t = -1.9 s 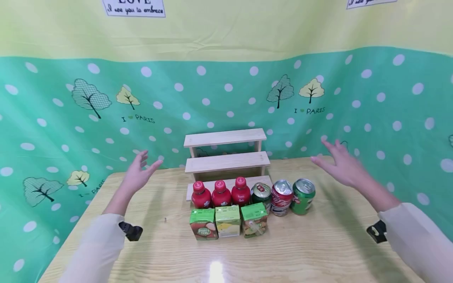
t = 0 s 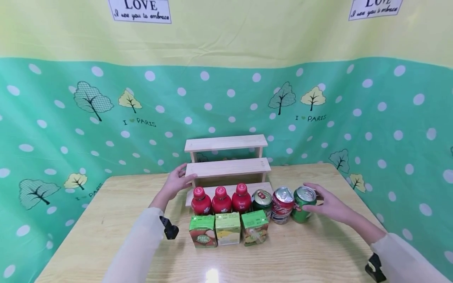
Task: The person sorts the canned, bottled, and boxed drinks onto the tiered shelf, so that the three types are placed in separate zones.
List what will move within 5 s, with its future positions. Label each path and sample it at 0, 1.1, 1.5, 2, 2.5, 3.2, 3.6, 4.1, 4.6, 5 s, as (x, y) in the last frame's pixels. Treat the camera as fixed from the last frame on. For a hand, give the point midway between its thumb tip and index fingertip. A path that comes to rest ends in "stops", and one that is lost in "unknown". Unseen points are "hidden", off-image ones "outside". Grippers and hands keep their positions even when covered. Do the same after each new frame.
green 7-Up can: (303, 204) (303, 204) (303, 204) (306, 202) (311, 188) (303, 170) (291, 160) (270, 148) (250, 140) (235, 134)
right hand: (303, 195) (303, 199) (303, 199) (306, 195) (311, 180) (302, 159) (289, 148) (268, 135) (247, 128) (231, 122)

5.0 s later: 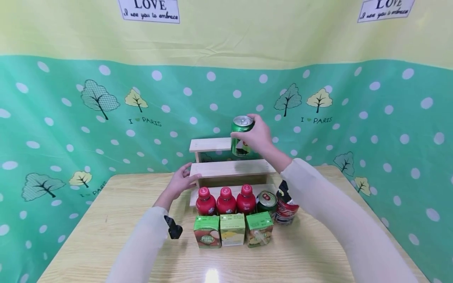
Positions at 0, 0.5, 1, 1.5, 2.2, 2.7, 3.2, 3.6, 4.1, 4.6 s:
green 7-Up can: (242, 135) (230, 132) (219, 131) (213, 131) stops
right hand: (238, 123) (226, 120) (215, 121) (209, 119) (208, 119) (209, 121) (210, 123) (212, 123) (219, 117) (231, 119)

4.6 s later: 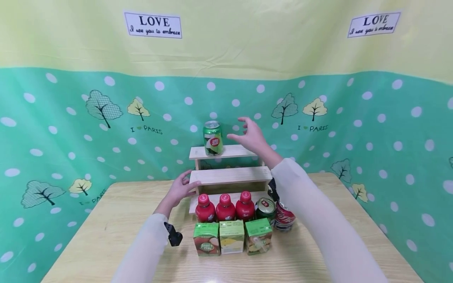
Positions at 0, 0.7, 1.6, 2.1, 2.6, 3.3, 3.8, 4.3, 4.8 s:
red Coca-Cola can: (285, 219) (285, 219) (285, 219) (285, 219) (285, 219) (290, 212) stops
right hand: (230, 126) (248, 150) (275, 186) (288, 200) (291, 206) (285, 209) stops

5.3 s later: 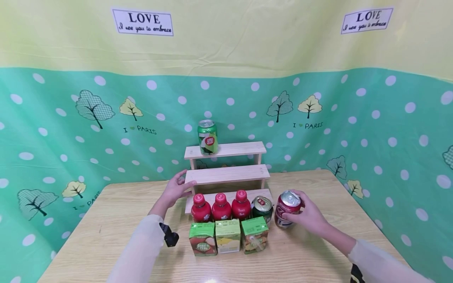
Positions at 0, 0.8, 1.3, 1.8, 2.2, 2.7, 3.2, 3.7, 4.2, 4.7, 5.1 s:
red Coca-Cola can: (287, 210) (292, 187) (282, 174) (270, 163) (264, 155) (251, 146) (241, 139) (237, 137) (234, 137) stops
right hand: (285, 204) (295, 181) (284, 166) (272, 154) (264, 146) (250, 137) (239, 130) (235, 128) (231, 129) stops

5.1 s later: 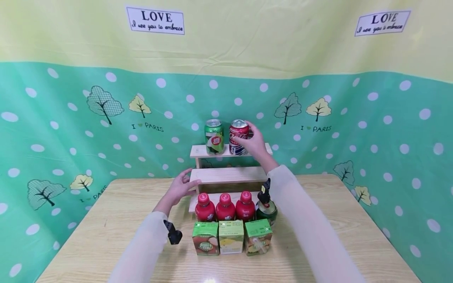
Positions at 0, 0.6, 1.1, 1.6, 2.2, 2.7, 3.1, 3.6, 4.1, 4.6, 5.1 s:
right hand: (238, 128) (239, 129) (238, 128) (238, 129) (238, 129) (243, 132) (250, 138) (256, 154) (267, 185) (270, 208) (268, 211)

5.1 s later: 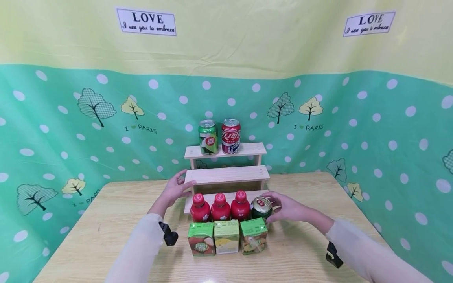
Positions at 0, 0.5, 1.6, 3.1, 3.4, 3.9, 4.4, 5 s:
dark green and white can: (261, 210) (261, 210) (266, 214) (286, 197) (289, 186) (288, 172) (280, 158) (271, 151)
right hand: (262, 210) (259, 210) (263, 212) (286, 189) (290, 177) (288, 162) (279, 149) (270, 138)

